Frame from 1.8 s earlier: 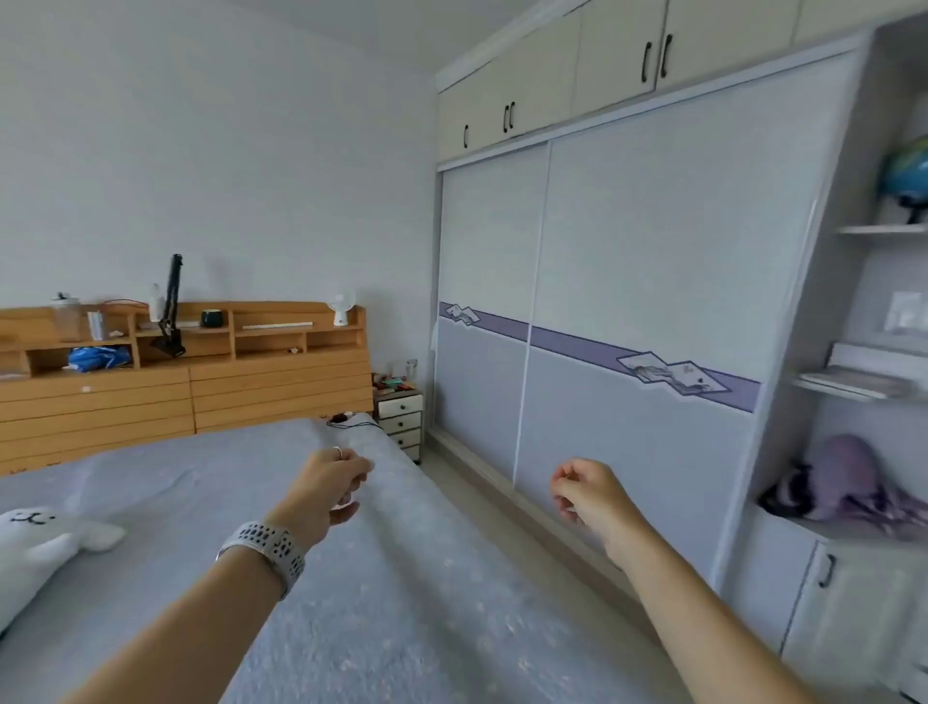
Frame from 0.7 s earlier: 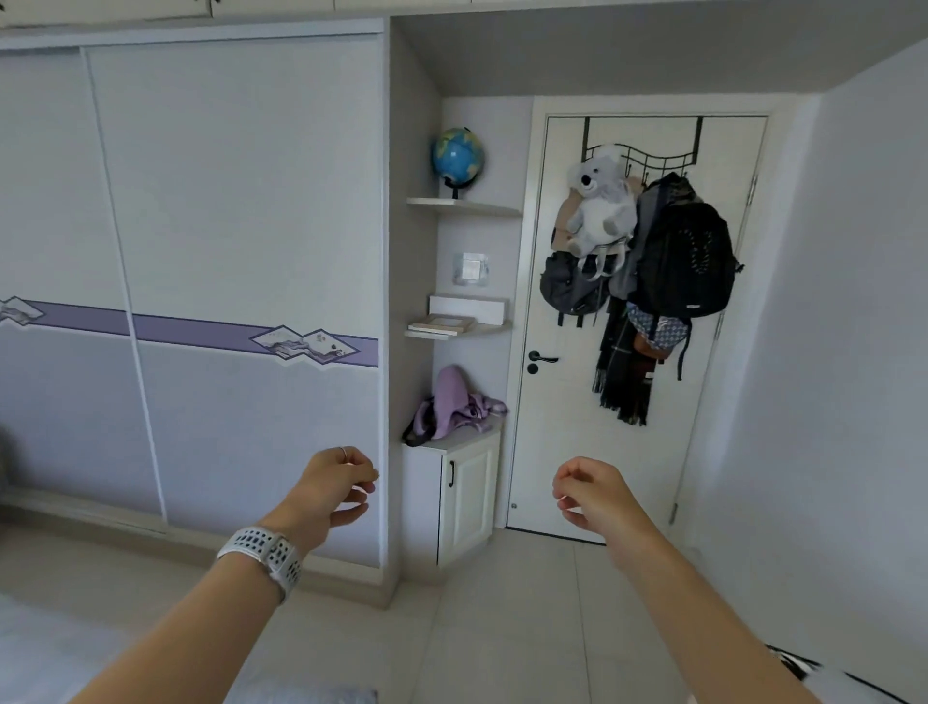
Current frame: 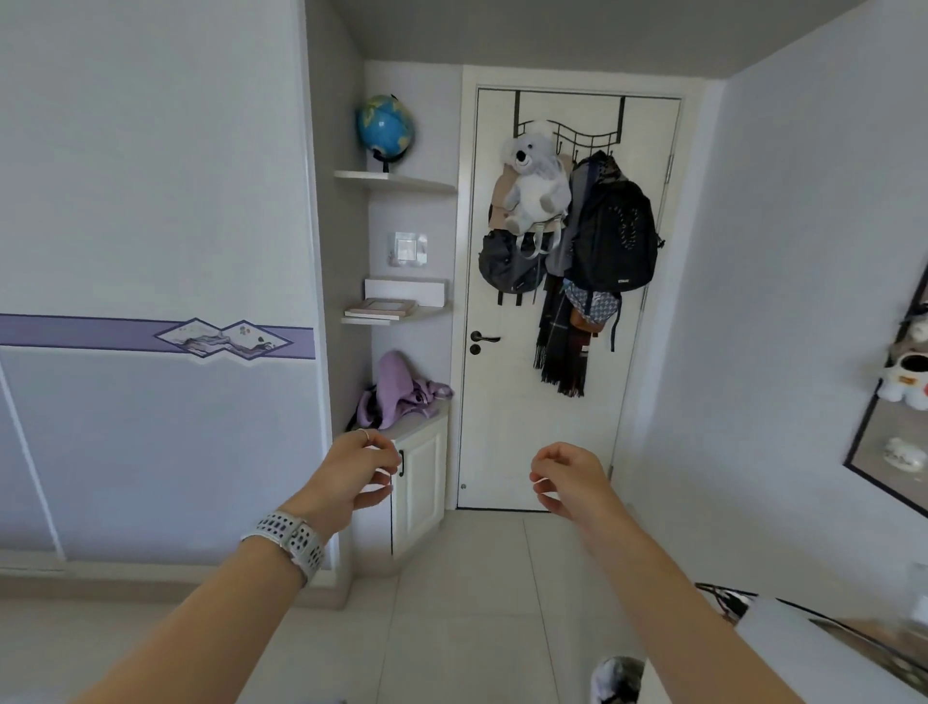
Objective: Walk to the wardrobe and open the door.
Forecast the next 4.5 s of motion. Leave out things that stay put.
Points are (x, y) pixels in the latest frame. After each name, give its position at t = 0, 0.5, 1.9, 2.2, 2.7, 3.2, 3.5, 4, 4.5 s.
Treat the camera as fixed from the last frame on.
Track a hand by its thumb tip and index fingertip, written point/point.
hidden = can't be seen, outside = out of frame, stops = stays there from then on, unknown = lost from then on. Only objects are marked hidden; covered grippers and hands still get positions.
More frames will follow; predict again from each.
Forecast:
white sliding wardrobe door with purple stripe: (162, 298) (162, 298) (162, 298) (162, 298) (162, 298) (162, 298) (162, 298) (222, 261) (225, 258)
left hand: (398, 462)/(396, 454) (436, 389)/(439, 384) (307, 324)/(306, 322) (241, 337)/(239, 334) (149, 361)/(146, 358) (127, 316)/(124, 315) (195, 270)/(184, 257) (251, 256)/(249, 237) (264, 266)/(261, 246)
right hand: (535, 469)/(531, 466) (544, 390)/(539, 387) (367, 318)/(365, 315) (287, 320)/(288, 318) (196, 340)/(198, 341) (186, 311)/(186, 310) (225, 288)/(223, 289) (260, 269)/(256, 260) (274, 283)/(300, 263)

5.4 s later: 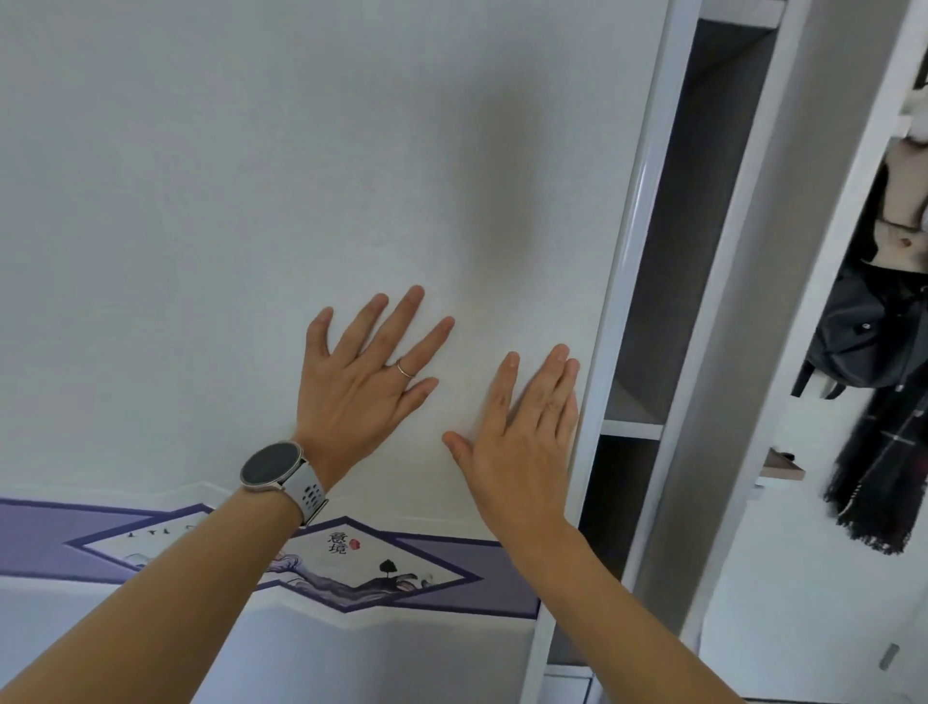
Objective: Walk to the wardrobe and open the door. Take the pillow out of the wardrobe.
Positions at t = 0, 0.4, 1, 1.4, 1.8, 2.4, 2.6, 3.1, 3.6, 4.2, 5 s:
white sliding wardrobe door with purple stripe: (304, 363) (208, 335) (47, 320) outside outside outside outside (106, 613) stops
pillow with colorful mandala pattern: hidden (532, 550) (532, 550) (532, 550) (532, 550) (532, 550) (532, 550) (532, 550) (532, 550) (532, 550) (452, 595)
left hand: (431, 368)/(440, 308) (330, 360)/(334, 299) (150, 340)/(151, 278) (61, 331)/(53, 267) outside outside outside (241, 409)/(248, 350) (375, 482)/(364, 418) (399, 469)/(383, 434) (405, 519)/(375, 490)
right hand: (447, 424)/(518, 353) (353, 419)/(422, 347) (183, 403)/(250, 330) (103, 399)/(164, 323) (31, 392)/(87, 313) outside/(27, 306) outside/(37, 312) (274, 473)/(341, 384) (448, 506)/(508, 430) (456, 507)/(520, 472) (444, 570)/(508, 533)

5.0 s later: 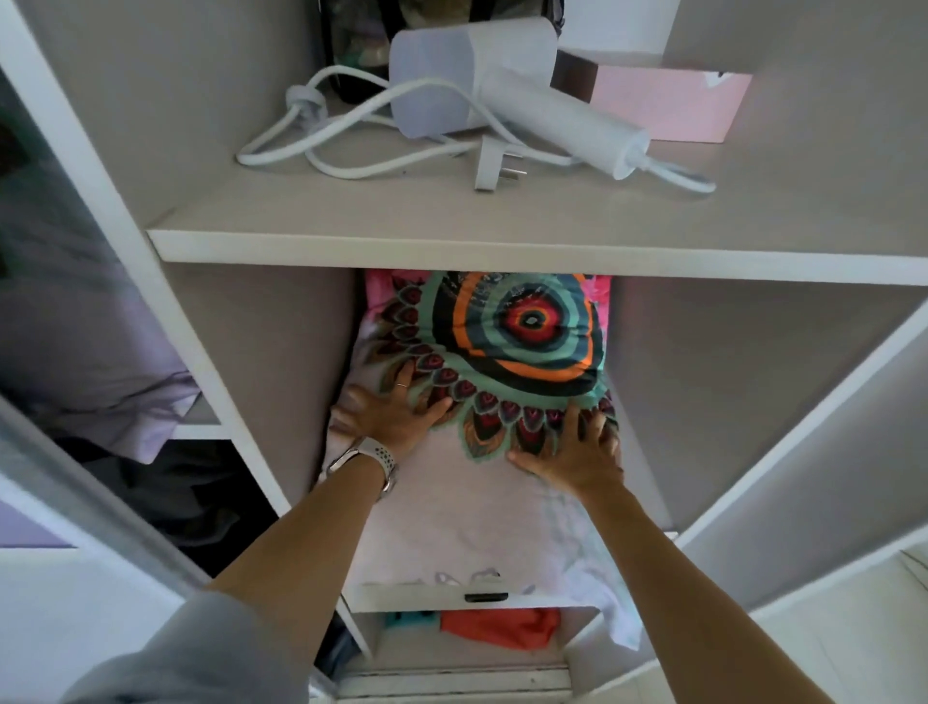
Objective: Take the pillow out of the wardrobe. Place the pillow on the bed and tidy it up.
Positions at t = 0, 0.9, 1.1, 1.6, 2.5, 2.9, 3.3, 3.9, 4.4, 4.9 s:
pillow with colorful mandala pattern: (486, 435) (484, 441) (485, 437) (498, 451) (492, 488) (494, 504) (516, 512) (521, 559) (530, 564) outside
left hand: (451, 397)/(404, 361) (441, 396)/(376, 364) (439, 396)/(357, 370) (439, 440)/(381, 413) (420, 550)/(347, 552) (392, 627)/(293, 627) outside outside outside unknown
right hand: (506, 452)/(576, 400) (534, 434)/(601, 412) (538, 436)/(602, 426) (555, 475)/(601, 431) (633, 537)/(659, 458) (663, 587)/(698, 495) (820, 645)/(854, 524) outside/(925, 589) outside outside

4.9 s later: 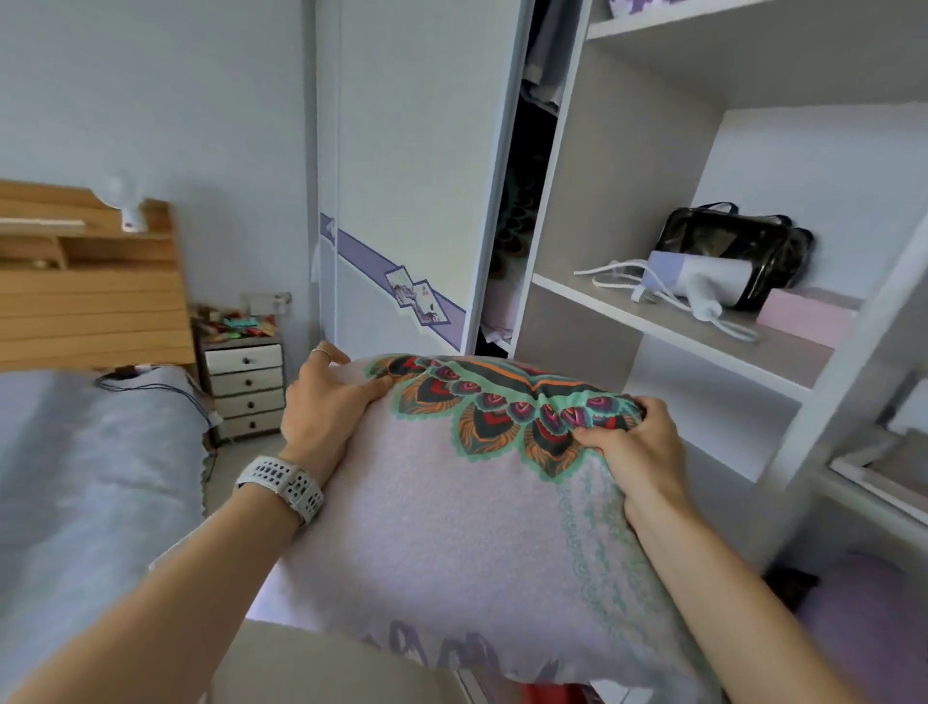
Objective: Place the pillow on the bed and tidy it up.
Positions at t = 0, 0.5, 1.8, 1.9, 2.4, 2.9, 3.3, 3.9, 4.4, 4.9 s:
pillow with colorful mandala pattern: (478, 464) (270, 409) (200, 284) (190, 279) (125, 258) (63, 253) (15, 253) outside outside outside
left hand: (393, 374)/(352, 366) (154, 334)/(102, 331) (118, 249)/(89, 255) (110, 246)/(82, 251) (44, 233)/(19, 239) outside outside outside outside outside
right hand: (571, 432)/(612, 402) (360, 363)/(394, 337) (236, 258)/(247, 246) (224, 253)/(235, 242) (150, 234)/(157, 225) (75, 230)/(71, 221) (26, 232)/(20, 223) outside outside outside

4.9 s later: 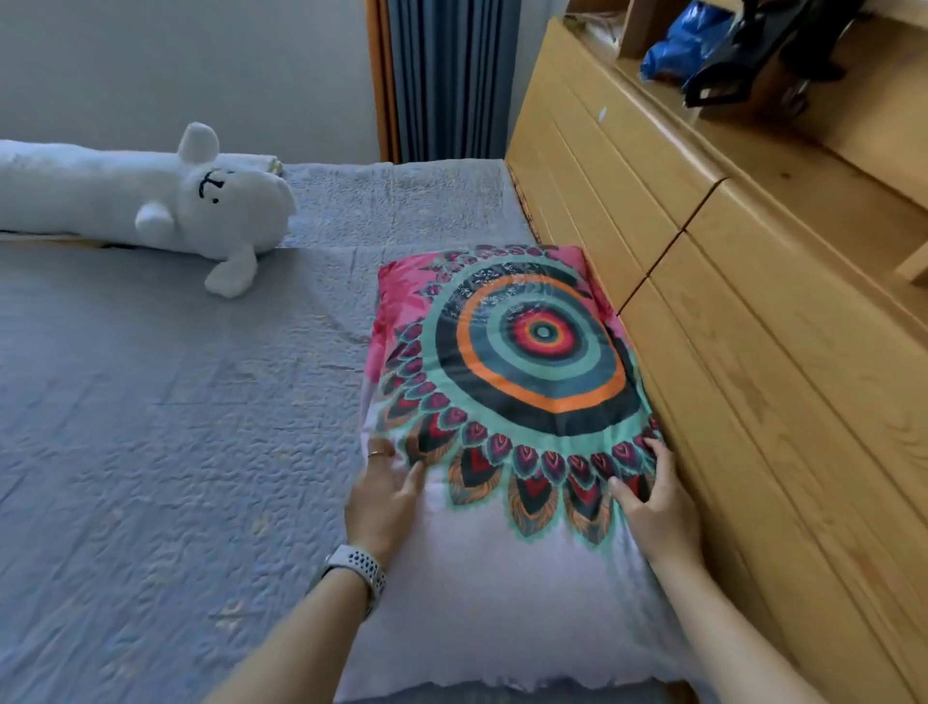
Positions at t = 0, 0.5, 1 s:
left hand: (420, 461)/(393, 447) (477, 381)/(463, 341) (491, 413)/(478, 372)
right hand: (610, 483)/(641, 445) (570, 399)/(602, 364) (524, 391)/(554, 357)

